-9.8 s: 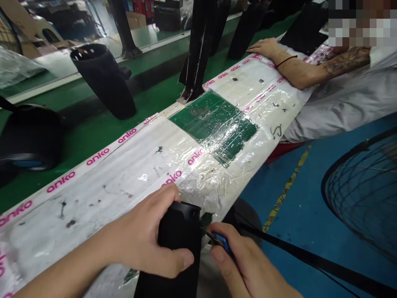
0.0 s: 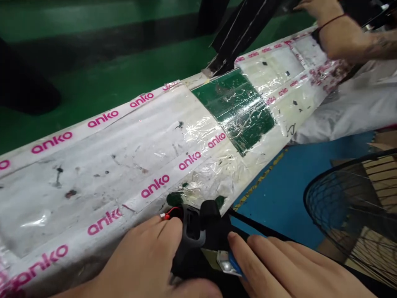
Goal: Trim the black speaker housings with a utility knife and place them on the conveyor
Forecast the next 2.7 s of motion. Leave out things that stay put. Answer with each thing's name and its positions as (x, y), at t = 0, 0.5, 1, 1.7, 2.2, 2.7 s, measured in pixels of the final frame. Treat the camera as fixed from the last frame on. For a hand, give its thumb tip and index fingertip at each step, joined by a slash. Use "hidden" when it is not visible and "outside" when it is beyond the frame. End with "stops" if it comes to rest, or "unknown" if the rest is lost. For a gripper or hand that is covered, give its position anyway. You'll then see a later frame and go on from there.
black speaker housing: (200, 252) (199, 254) (204, 253) (207, 258) stops
blue utility knife: hidden hidden hidden (230, 246) (227, 247) (224, 241)
left hand: (194, 266)/(185, 252) (198, 266)/(186, 248) (205, 260)/(187, 241) (208, 265)/(187, 243) (204, 264)/(188, 246) (204, 262)/(185, 244)

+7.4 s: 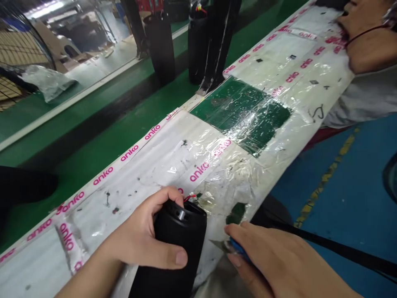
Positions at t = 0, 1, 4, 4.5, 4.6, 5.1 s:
black speaker housing: (172, 250) (173, 244) (193, 261) (210, 257) (213, 254) (226, 253)
blue utility knife: (236, 247) (213, 238) hidden hidden hidden (278, 237)
left hand: (187, 260)/(180, 210) (191, 256)/(187, 217) (206, 241)/(194, 190) (242, 248)/(217, 189) (260, 259)/(224, 191) (235, 263)/(220, 199)
right hand: (247, 251)/(225, 230) (228, 240)/(209, 227) unknown

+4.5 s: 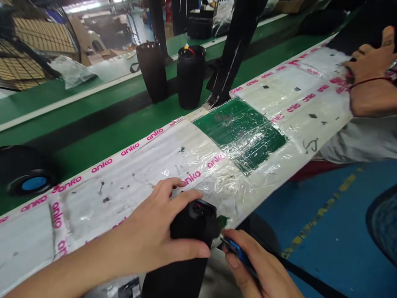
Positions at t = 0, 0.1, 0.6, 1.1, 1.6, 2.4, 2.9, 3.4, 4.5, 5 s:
black speaker housing: (181, 255) (184, 253) (198, 256) (220, 275) (171, 261) (177, 243) (178, 243) (179, 244) (180, 254) (196, 236)
blue utility knife: hidden hidden (247, 251) (259, 270) (246, 255) (217, 241) (218, 241) (218, 242) (298, 268) (235, 227)
left hand: (210, 251)/(202, 197) (223, 264)/(208, 200) (201, 264)/(203, 206) (232, 290)/(215, 222) (189, 260)/(191, 218) (189, 257)/(190, 215) (188, 256)/(191, 215) (191, 252)/(190, 217) (194, 226)/(195, 193) (220, 256)/(202, 207)

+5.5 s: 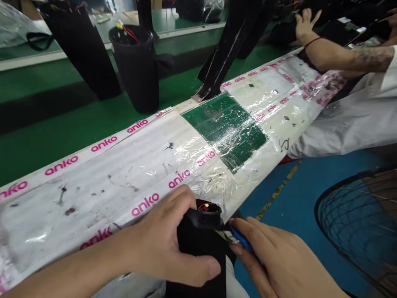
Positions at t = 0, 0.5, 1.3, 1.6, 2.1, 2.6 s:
black speaker housing: (198, 252) (185, 253) (188, 251) (186, 249) (188, 255) (185, 275)
blue utility knife: (240, 239) (221, 240) (214, 243) (215, 238) (214, 227) (268, 233)
left hand: (210, 264)/(193, 225) (194, 247)/(184, 227) (195, 245)/(185, 226) (194, 245)/(186, 226) (196, 239)/(188, 225) (203, 242)/(186, 230)
right hand: (239, 240)/(226, 229) (235, 242)/(210, 220) (244, 259)/(211, 229) (239, 246)/(213, 227) (223, 228)/(211, 221) (255, 233)/(243, 227)

